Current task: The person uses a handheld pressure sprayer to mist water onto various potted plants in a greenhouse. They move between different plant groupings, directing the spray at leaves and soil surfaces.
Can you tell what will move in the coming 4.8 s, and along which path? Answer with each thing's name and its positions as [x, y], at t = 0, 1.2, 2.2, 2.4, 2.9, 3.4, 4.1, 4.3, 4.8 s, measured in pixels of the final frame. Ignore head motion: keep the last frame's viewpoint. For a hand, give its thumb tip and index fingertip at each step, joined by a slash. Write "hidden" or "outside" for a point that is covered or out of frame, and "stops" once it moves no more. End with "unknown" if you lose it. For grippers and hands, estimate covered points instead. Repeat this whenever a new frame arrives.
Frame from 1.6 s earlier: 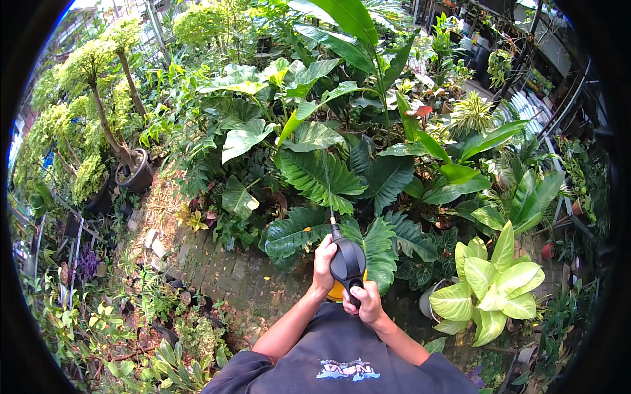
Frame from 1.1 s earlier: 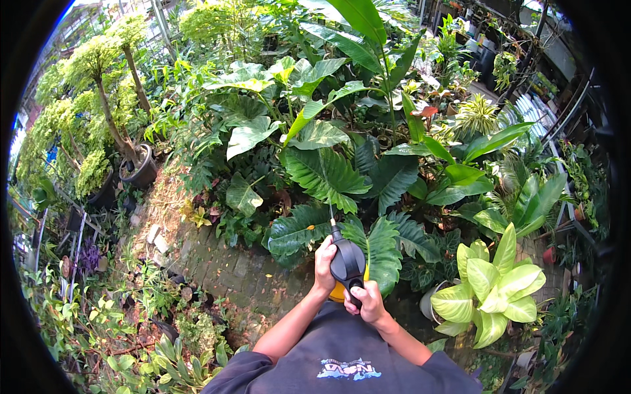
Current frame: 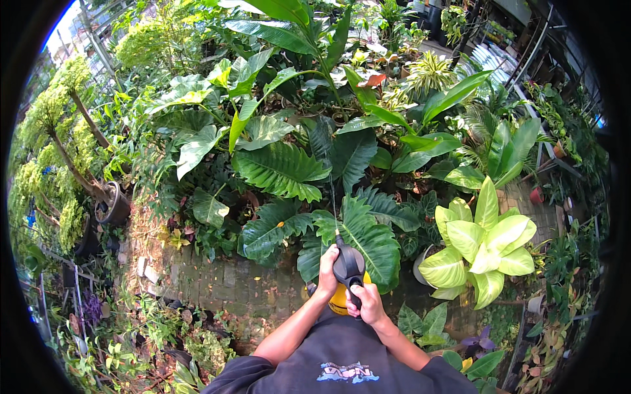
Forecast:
yellow and black pressure sprayer: [349, 273] [384, 291] [271, 267] [258, 274] [221, 268] [220, 253] [226, 228] [228, 234] [187, 221]
left hand: [334, 250]/[343, 251] [387, 303]/[387, 319] [282, 280]/[289, 288] [273, 286]/[281, 291] [247, 289]/[251, 300] [247, 278]/[250, 287] [254, 254]/[264, 265] [246, 251]/[258, 263] [217, 246]/[224, 256]
right hand: [354, 286]/[349, 297] [388, 307]/[381, 319] [279, 268]/[273, 255] [256, 264]/[254, 257] [197, 274]/[204, 275] [200, 261]/[211, 260] [207, 228]/[219, 226] [202, 233]/[214, 228] [165, 224]/[176, 221]

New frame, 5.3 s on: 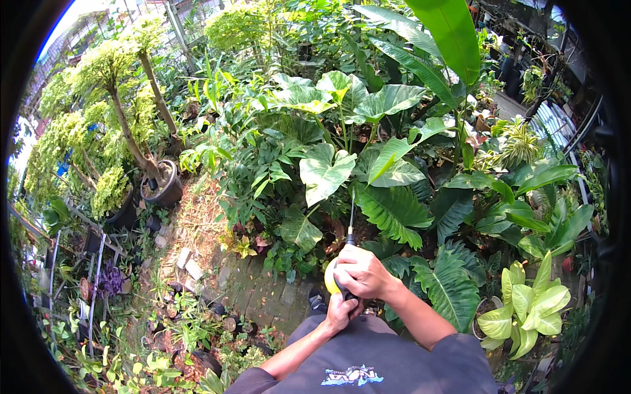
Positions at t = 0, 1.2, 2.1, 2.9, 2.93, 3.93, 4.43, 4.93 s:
yellow and black pressure sprayer: [341, 278] [323, 267] [319, 270] [302, 277] [301, 277] [277, 274] [267, 276] [268, 278]
left hand: [355, 299]/[359, 304] [332, 293]/[334, 301] [326, 290]/[332, 297] [308, 298]/[318, 302] [308, 298]/[317, 302] [285, 291]/[297, 296] [281, 297]/[292, 298] [284, 298]/[295, 299]
right hand: [336, 277]/[340, 276] [339, 259]/[327, 243] [334, 258]/[321, 250] [312, 264]/[301, 257] [311, 264]/[300, 257] [282, 259]/[273, 257] [269, 264]/[261, 253] [272, 265]/[262, 257]

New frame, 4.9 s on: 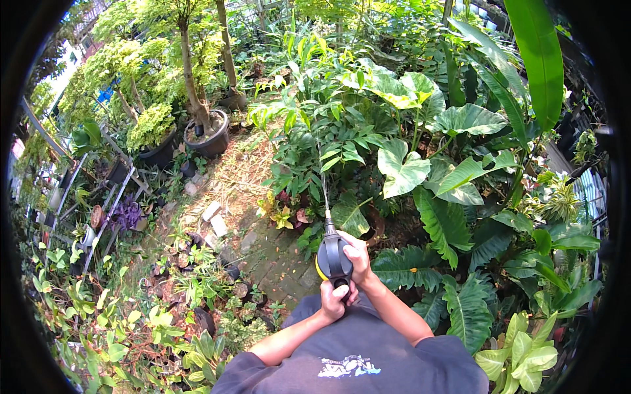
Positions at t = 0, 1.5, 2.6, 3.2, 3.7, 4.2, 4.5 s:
yellow and black pressure sprayer: [333, 261] [411, 308] [419, 329] [416, 331] [417, 334] [421, 339] [421, 341]
left hand: [345, 286]/[352, 289] [425, 323]/[427, 321] [434, 302]/[429, 295] [427, 305]/[421, 306] [439, 308]/[425, 316] [450, 315]/[435, 326] [451, 316]/[435, 327]
right hand: [347, 249]/[330, 237] [424, 319]/[420, 320] [423, 314]/[420, 320] [423, 324]/[416, 322] [425, 328]/[417, 315] [428, 334]/[427, 304] [429, 334]/[424, 314]

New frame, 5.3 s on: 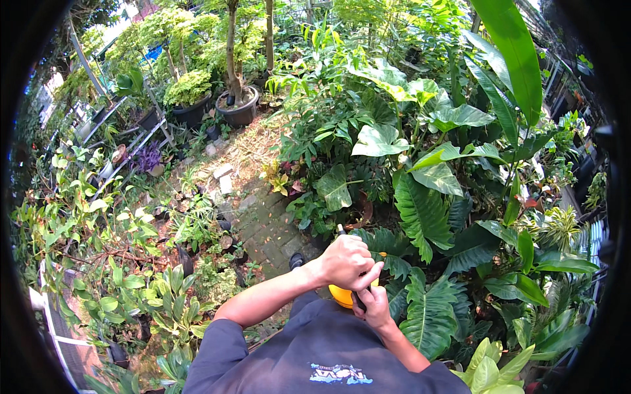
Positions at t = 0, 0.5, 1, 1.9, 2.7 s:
left hand: [383, 265]/[360, 271] [386, 253]/[360, 261] [392, 263]/[366, 267] [375, 254]/[361, 258] [361, 253]/[348, 261]
right hand: [358, 286]/[354, 291] [361, 286]/[357, 299] [365, 287]/[361, 298] [360, 278]/[355, 279] [351, 280]/[348, 289]

